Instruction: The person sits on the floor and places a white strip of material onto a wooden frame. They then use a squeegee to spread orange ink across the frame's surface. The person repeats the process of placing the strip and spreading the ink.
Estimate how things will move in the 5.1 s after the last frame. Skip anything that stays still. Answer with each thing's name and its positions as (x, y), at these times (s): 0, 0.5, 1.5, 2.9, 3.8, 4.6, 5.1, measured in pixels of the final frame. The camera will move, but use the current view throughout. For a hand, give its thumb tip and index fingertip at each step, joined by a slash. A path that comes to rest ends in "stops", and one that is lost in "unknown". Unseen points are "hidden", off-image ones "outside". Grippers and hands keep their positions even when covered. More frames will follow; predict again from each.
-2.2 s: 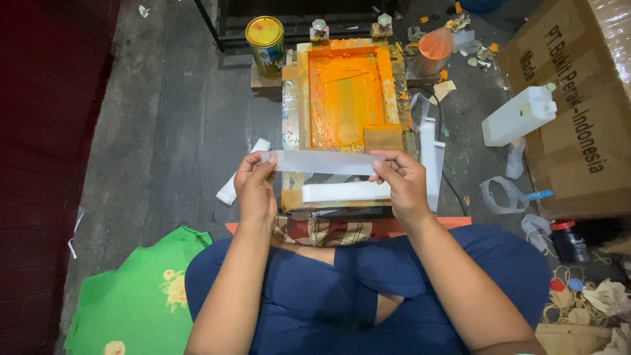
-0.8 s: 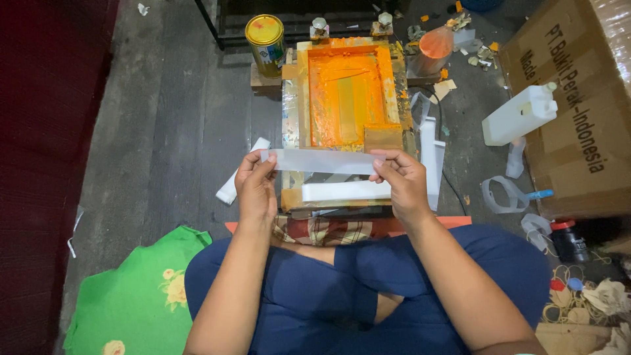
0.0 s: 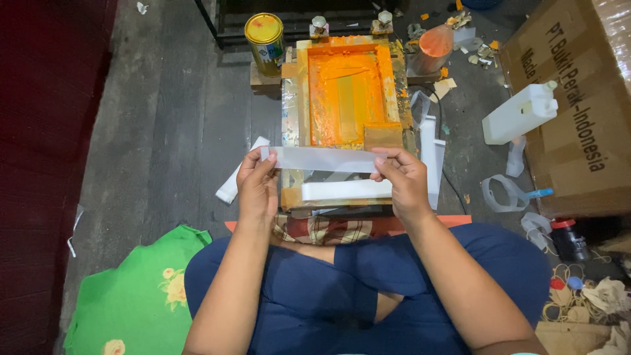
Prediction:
translucent white strip: (321, 159) (323, 158) (315, 170) (318, 182) (342, 158) (344, 156) (334, 158)
left hand: (276, 156)/(266, 148) (275, 156)/(268, 147) (328, 177)/(326, 155) (340, 177)/(349, 169) (310, 160)/(313, 151) (300, 166)/(297, 155) (283, 168)/(281, 157)
right hand: (376, 160)/(374, 150) (377, 159)/(376, 150) (362, 172)/(364, 159) (356, 181)/(364, 176) (390, 151)/(399, 151) (389, 147)/(396, 145) (376, 152)/(377, 146)

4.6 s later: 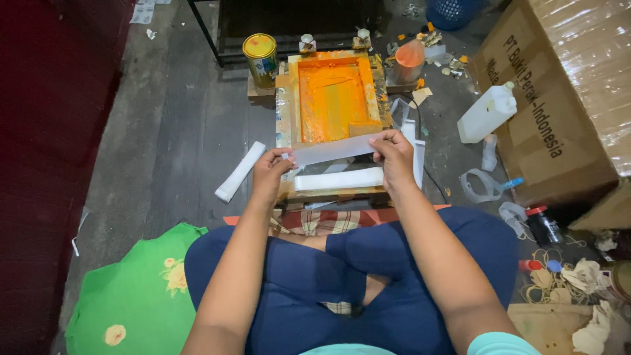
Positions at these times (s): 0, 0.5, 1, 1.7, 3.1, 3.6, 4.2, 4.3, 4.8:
translucent white strip: (332, 150) (323, 152) (267, 161) (240, 160) (243, 167) stops
left hand: (293, 160)/(291, 151) (278, 161)/(277, 153) (232, 182)/(234, 174) (222, 187)/(225, 184) (224, 191)/(216, 184) (226, 195)/(221, 186) (229, 192)/(228, 184) stops
right hand: (371, 140)/(377, 138) (359, 144)/(361, 140) (307, 152)/(304, 147) (250, 133)/(247, 128) (259, 154)/(257, 146) (264, 159)/(266, 155) (261, 160)/(266, 155) (261, 160)/(266, 155) (257, 154)/(260, 152)

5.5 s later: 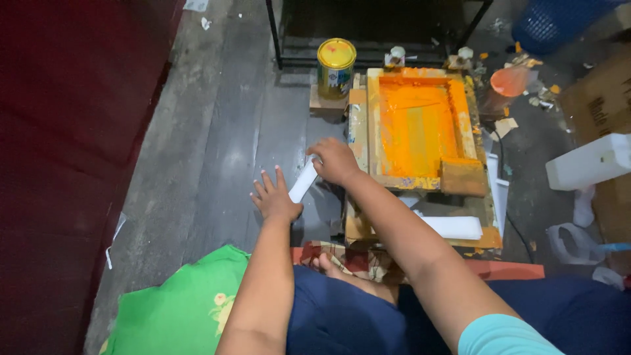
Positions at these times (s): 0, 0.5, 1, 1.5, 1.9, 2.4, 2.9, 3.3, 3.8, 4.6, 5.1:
translucent white strip: (303, 182) (304, 197) stops
left hand: (300, 205)/(275, 169) (306, 179)/(291, 152) (410, 240)/(407, 196) (400, 235)/(398, 212) (398, 237)/(396, 217) (394, 234)/(394, 214) (393, 231)/(393, 217) (393, 236)/(391, 217) (394, 241)/(395, 218) (401, 243)/(398, 220) (393, 244)/(394, 221)
right hand: (314, 160)/(310, 156) (391, 190)/(383, 161) (465, 242)/(461, 206) (458, 239)/(451, 213) (459, 236)/(449, 213) (457, 237)/(450, 210) (458, 238)/(451, 210) (459, 237)/(449, 210) (463, 236)/(453, 213) (467, 240)/(459, 222) (470, 241)/(462, 221)

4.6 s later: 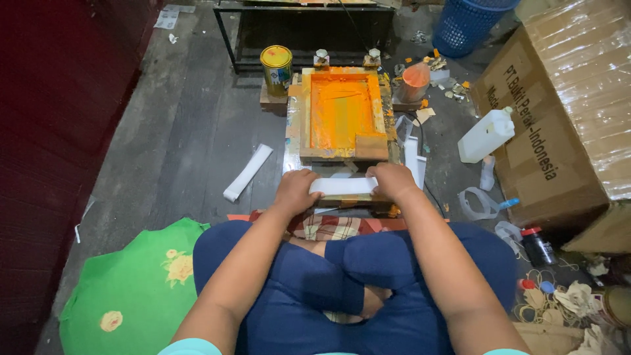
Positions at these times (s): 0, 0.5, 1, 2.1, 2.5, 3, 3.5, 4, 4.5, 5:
translucent white strip: (343, 184) (342, 185) (342, 185) (344, 176) (343, 163) (342, 162) (342, 160) (347, 152) (361, 155) (397, 153)
left hand: (320, 194)/(319, 177) (317, 198)/(318, 180) (318, 196)/(317, 177) (322, 188)/(320, 169) (323, 179)/(318, 160) (315, 172)/(307, 155) (306, 169)/(298, 152) (305, 164)/(294, 146) (317, 163)/(301, 143) (348, 160)/(333, 140)
right hand: (376, 191)/(370, 178) (376, 190)/(370, 175) (377, 191)/(371, 175) (376, 184)/(373, 167) (378, 174)/(373, 156) (373, 171)/(370, 150) (372, 168)/(370, 145) (371, 149)/(368, 132) (384, 148)/(375, 137) (384, 157)/(375, 146)

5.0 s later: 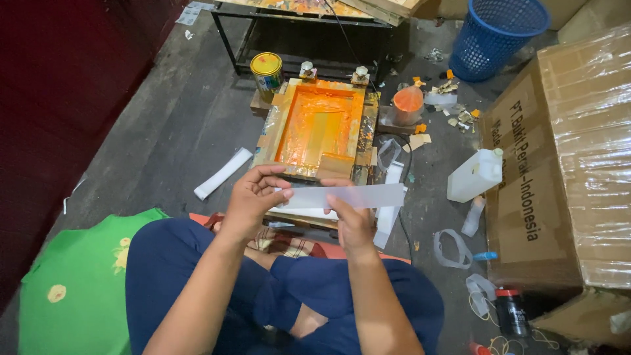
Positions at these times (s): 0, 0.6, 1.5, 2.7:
translucent white strip: (339, 196) (343, 205) (344, 203) (316, 188)
left hand: (293, 193)/(283, 168) (300, 200)/(290, 175) (288, 203)/(284, 185) (259, 183)/(257, 170)
right hand: (331, 196)/(327, 181) (306, 208)/(304, 191) (320, 202)/(318, 188) (363, 189)/(359, 177)

